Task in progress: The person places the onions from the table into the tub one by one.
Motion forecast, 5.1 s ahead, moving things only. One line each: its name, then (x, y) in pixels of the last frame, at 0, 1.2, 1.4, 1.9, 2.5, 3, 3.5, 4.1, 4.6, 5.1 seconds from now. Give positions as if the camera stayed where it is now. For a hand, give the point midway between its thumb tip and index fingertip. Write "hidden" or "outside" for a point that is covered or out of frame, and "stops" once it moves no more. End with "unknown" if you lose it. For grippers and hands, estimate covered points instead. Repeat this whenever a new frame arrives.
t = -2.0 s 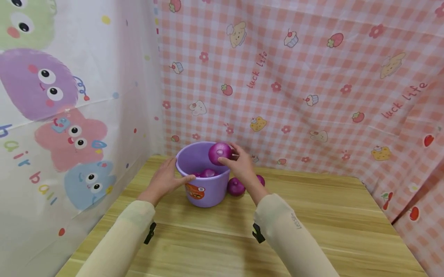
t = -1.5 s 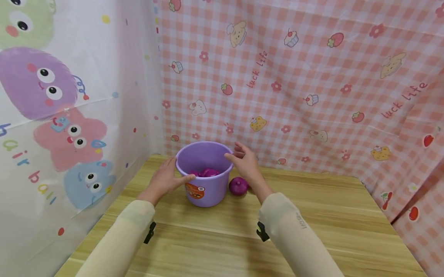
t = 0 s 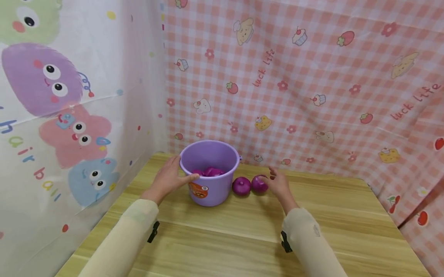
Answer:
purple onion: (259, 184) (259, 183) (260, 183) (262, 184) (262, 179) (264, 166) (259, 155) (249, 147) (235, 146) (225, 147)
right hand: (262, 170) (260, 177) (260, 178) (262, 179) (262, 174) (264, 161) (259, 150) (250, 144) (237, 142) (227, 142)

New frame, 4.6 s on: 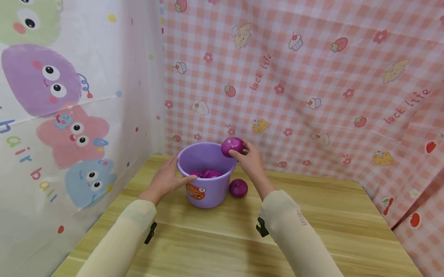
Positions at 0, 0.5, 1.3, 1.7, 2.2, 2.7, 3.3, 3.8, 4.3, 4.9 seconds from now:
purple onion: (232, 148) (222, 149) (202, 166) stops
right hand: (234, 144) (224, 144) (228, 142) (239, 143) (248, 148) (253, 157) (250, 173) (245, 180) (241, 182) (240, 184)

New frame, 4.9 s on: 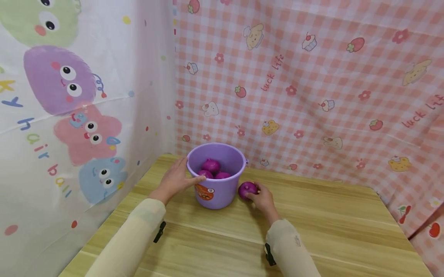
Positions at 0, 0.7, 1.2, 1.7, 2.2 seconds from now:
purple onion: (248, 191) (258, 182) (263, 169) (257, 153) (241, 150)
right hand: (248, 186) (258, 178) (264, 164) (258, 148) (244, 145)

